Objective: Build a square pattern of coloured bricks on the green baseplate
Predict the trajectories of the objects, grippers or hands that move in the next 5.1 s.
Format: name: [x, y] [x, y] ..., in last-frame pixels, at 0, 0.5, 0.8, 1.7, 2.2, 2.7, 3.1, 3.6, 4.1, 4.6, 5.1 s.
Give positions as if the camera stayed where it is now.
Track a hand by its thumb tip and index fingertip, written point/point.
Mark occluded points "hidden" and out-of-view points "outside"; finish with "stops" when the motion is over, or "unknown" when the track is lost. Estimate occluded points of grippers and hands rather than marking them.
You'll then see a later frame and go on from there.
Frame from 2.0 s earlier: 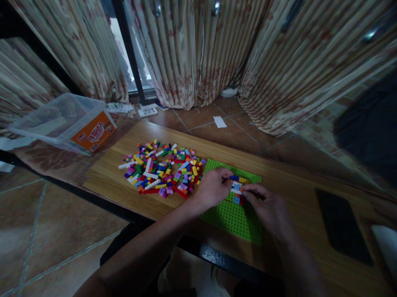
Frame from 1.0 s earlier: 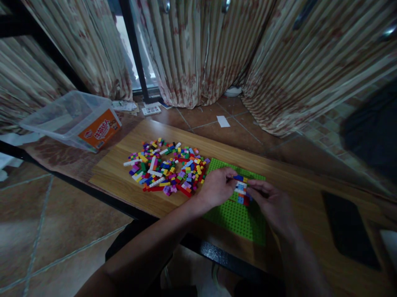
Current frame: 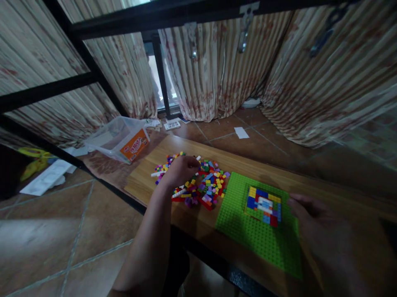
long red brick: [205, 204] [205, 204] [205, 204] [205, 204] [205, 204] [205, 204] [205, 204] [207, 204] [217, 197] [225, 198] [228, 202]
left hand: [197, 170]/[201, 170] [192, 176]/[198, 175] [195, 175]/[197, 175] [201, 177]/[204, 179] [213, 189]/[214, 189] [203, 177]/[209, 178] [193, 160]/[196, 160] [194, 162]/[197, 163] [218, 186]/[219, 188] [228, 201]/[230, 196] [238, 201]/[229, 202]
right hand: [290, 200]/[288, 198] [281, 200]/[280, 200] [280, 200]/[278, 198] [283, 198]/[279, 197] [248, 198]/[243, 195] [262, 196]/[258, 193] [222, 207]/[217, 204] [210, 207]/[210, 203] [219, 201]/[221, 197] [231, 197]/[233, 190] [233, 195]/[234, 193]

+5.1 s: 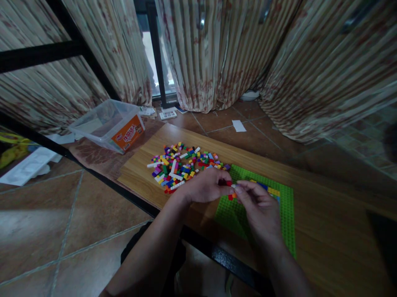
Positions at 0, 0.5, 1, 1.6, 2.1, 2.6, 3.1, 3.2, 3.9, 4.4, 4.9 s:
long red brick: [230, 195] [229, 198] [221, 186] [225, 185] [224, 184] [220, 182] [225, 185] [224, 186] [201, 168] [201, 167] [201, 165]
small white brick: [233, 186] [231, 188] [222, 180] [227, 180] [223, 176] [220, 178] [229, 186] [229, 187] [219, 191] stops
left hand: [241, 194]/[231, 195] [235, 194]/[230, 197] [226, 187]/[221, 190] [232, 186]/[225, 191] [223, 176]/[217, 186] [218, 182]/[217, 188] [224, 190]/[224, 198] [224, 190]/[224, 199] [201, 172]/[196, 179] [202, 169]/[199, 177] [202, 168]/[199, 175]
right hand: [236, 187]/[236, 185] [238, 188]/[235, 186] [223, 194]/[218, 188] [229, 190]/[227, 188] [229, 190]/[225, 188] [227, 191]/[224, 188] [231, 189]/[226, 188] [231, 190]/[226, 189] [221, 192]/[217, 191] stops

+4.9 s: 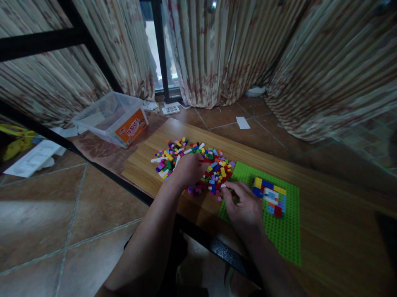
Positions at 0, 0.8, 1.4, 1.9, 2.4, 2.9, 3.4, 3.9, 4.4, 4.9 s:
small white brick: [223, 186] [221, 194] [220, 194] [220, 193] [220, 193] [220, 193] [228, 183] hidden hidden hidden
left hand: [207, 164]/[204, 171] [174, 162]/[181, 160] [194, 175]/[198, 169] [192, 172]/[194, 172] [186, 168]/[191, 168] [189, 167]/[189, 166] [217, 178]/[216, 182] [245, 186]/[236, 194] [258, 203]/[247, 210] [250, 196]/[245, 202]
right hand: [225, 188]/[221, 187] [224, 192]/[222, 190] [223, 192]/[220, 190] [225, 192]/[220, 190] [224, 192]/[219, 191] [224, 193]/[219, 192] [231, 188]/[227, 180] [240, 190]/[235, 184] [282, 191]/[271, 187] [269, 195]/[262, 191]

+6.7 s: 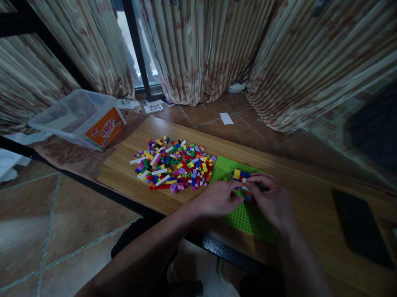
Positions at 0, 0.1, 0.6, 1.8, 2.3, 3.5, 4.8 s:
small white brick: [245, 188] [245, 188] [243, 180] hidden hidden hidden hidden
left hand: [243, 200]/[248, 192] [243, 200]/[248, 191] [242, 200]/[246, 193] [202, 172]/[206, 163] [203, 172]/[205, 164] [197, 167]/[202, 162] [233, 183]/[232, 181]
right hand: [248, 181]/[247, 182] [247, 181]/[246, 182] [246, 181]/[245, 183] [269, 175]/[269, 176] [264, 175]/[264, 176] [261, 175]/[260, 176] [271, 174]/[272, 168]

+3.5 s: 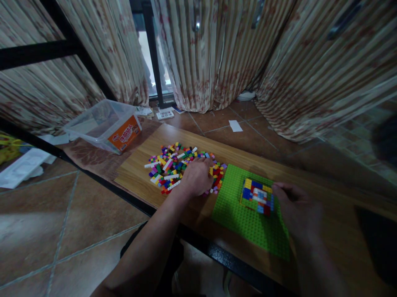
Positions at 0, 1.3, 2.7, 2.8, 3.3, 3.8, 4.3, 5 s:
yellow brick: hidden [288, 186] [271, 196] [271, 199] [269, 202] [270, 198] [268, 197] [268, 204]
left hand: [207, 174]/[213, 169] [245, 192]/[244, 191] [240, 189]/[240, 189] stops
right hand: [275, 186]/[273, 187] [285, 185]/[286, 179] [272, 199]/[273, 197] [268, 202]/[270, 200] [263, 208]/[265, 194] [265, 204]/[267, 195] [264, 203]/[267, 189] [271, 197]/[267, 195]

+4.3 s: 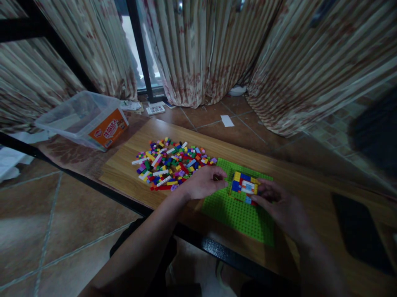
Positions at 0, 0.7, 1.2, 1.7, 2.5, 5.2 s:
left hand: [228, 185]/[227, 184] [228, 183]/[227, 183] [227, 183]/[228, 183] [227, 184]/[227, 184] [228, 183]/[228, 183] [170, 182]/[175, 182]
right hand: [251, 194]/[255, 181] [258, 188]/[255, 187] [254, 200]/[255, 186] stops

